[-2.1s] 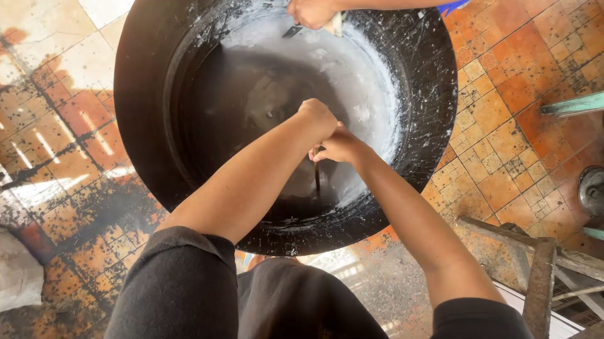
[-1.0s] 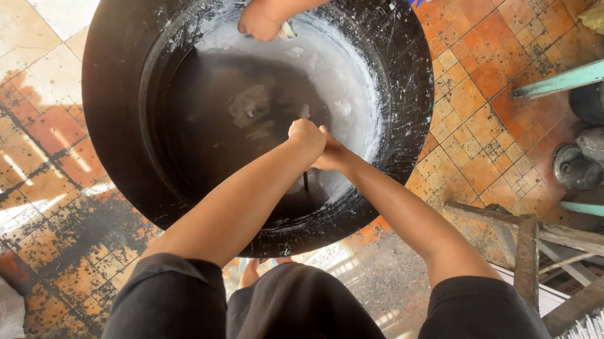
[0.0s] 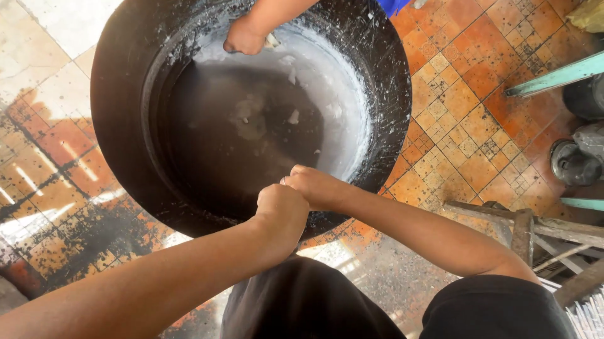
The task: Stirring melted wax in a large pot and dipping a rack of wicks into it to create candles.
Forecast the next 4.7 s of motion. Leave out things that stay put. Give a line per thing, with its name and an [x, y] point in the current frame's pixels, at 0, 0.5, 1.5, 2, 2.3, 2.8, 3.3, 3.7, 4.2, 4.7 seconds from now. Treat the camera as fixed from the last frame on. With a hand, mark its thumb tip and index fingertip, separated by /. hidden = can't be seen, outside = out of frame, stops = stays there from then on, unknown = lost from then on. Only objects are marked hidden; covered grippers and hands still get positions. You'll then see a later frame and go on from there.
long wooden stirring stick: hidden hidden [302, 147] [304, 160] hidden hidden hidden hidden hidden hidden
left hand: [277, 228]/[279, 221] [280, 241]/[285, 238] [312, 103]/[312, 101] [295, 136]/[296, 136] [257, 204]/[261, 203] [235, 226]/[237, 234] [266, 204]/[267, 208] [295, 111]/[298, 103] [281, 192]/[287, 181] [289, 212]/[291, 211]
right hand: [295, 199]/[297, 203] [297, 199]/[294, 205] [300, 127]/[301, 113] [296, 147]/[290, 125] [287, 181]/[276, 179] [258, 201]/[257, 200] [275, 179]/[271, 181] [286, 162]/[281, 157] [301, 184]/[289, 168] [379, 163]/[386, 145]

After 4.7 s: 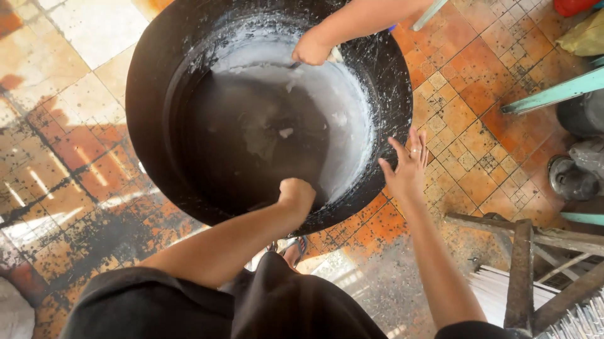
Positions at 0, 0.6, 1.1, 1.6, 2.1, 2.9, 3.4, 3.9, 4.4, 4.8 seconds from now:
long wooden stirring stick: hidden [304, 146] hidden hidden hidden [304, 154] [306, 173] [279, 191] [284, 165] [287, 183]
left hand: [295, 205]/[297, 205] [305, 123]/[310, 121] [281, 193]/[288, 187] [300, 197]/[307, 191] [308, 216]/[312, 211] [299, 134]/[299, 128] [299, 155]/[296, 151] [249, 200]/[249, 204] [274, 134]/[274, 132] [264, 162]/[261, 159]
right hand: [381, 159]/[387, 142] [384, 157]/[396, 137] [379, 161]/[391, 146] [384, 160]/[390, 144] [389, 167]/[390, 146] [391, 168]/[382, 148] [392, 165]/[381, 147] [393, 170]/[382, 155] [394, 170]/[379, 158] [393, 170]/[380, 160]

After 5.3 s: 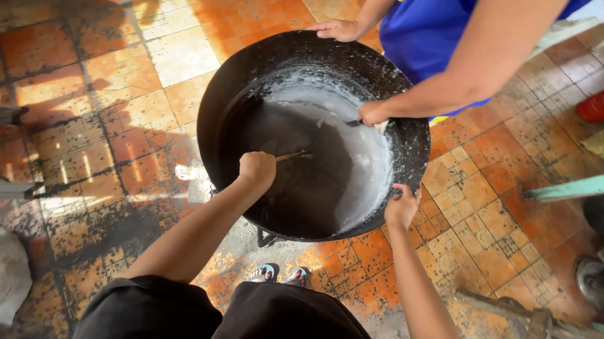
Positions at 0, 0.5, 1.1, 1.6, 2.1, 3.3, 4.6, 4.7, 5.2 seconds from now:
long wooden stirring stick: [288, 156] [275, 155] [284, 153] [253, 157] [271, 165] [196, 208] [191, 212] [184, 216] [188, 210]
left hand: [259, 170]/[262, 178] [247, 169]/[251, 177] [257, 155]/[259, 164] [218, 153]/[221, 162] [243, 166]/[240, 172] [132, 229]/[149, 221] [137, 237]/[141, 255] [121, 245]/[121, 263] [126, 240]/[137, 249]
right hand: [400, 197]/[390, 188] [401, 196]/[391, 185] [401, 193]/[390, 182] [397, 197]/[407, 182] [368, 229]/[387, 230] [358, 227]/[378, 226] outside outside outside

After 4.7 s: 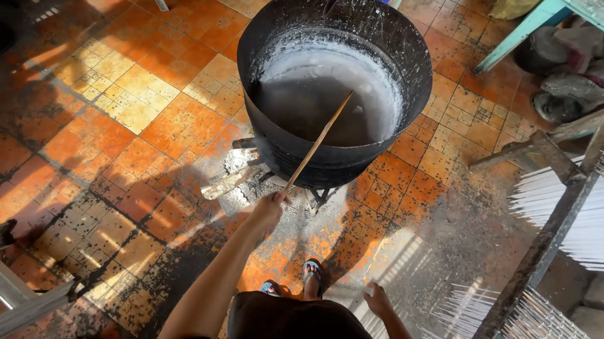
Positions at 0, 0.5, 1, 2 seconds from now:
long wooden stirring stick: [317, 144] [318, 138] [300, 156] [310, 138]
left hand: [282, 193]/[289, 207] [286, 184]/[293, 192] [261, 212]/[264, 200] [277, 188]/[279, 179]

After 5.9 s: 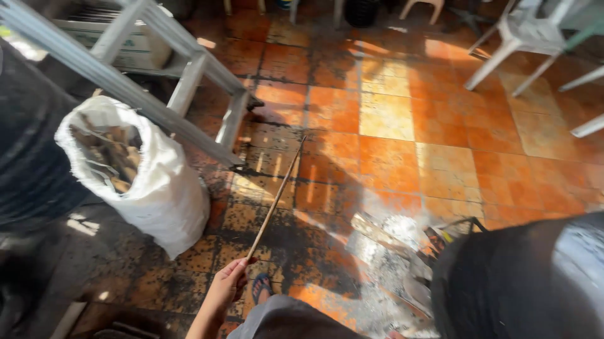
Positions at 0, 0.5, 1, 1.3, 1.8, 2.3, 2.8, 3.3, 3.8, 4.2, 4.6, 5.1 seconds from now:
long wooden stirring stick: [277, 200] [226, 120] [245, 37] outside outside outside outside outside hidden hidden hidden hidden
left hand: [245, 260]/[259, 262] [203, 162]/[217, 166] [235, 66]/[247, 72] [231, 15]/[242, 16] outside outside outside outside outside/[188, 7] [264, 11]/[265, 18] outside outside

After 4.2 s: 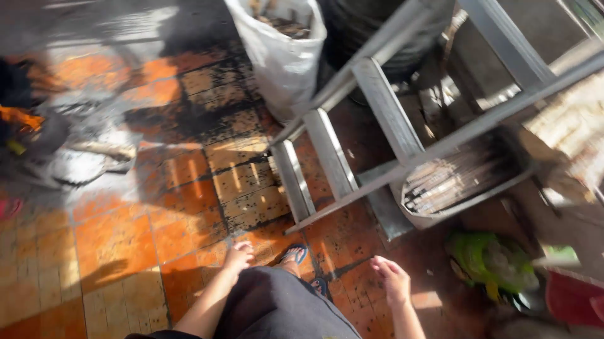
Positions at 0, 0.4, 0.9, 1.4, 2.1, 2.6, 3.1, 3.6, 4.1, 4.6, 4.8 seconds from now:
left hand: [253, 247]/[252, 244] [219, 249]/[228, 247] [93, 227]/[102, 227] [99, 101]/[107, 103] outside outside outside outside outside outside outside
right hand: [374, 263]/[374, 260] [222, 250]/[222, 250] [81, 228]/[82, 221] [95, 102]/[91, 94] [121, 12]/[130, 11] unknown

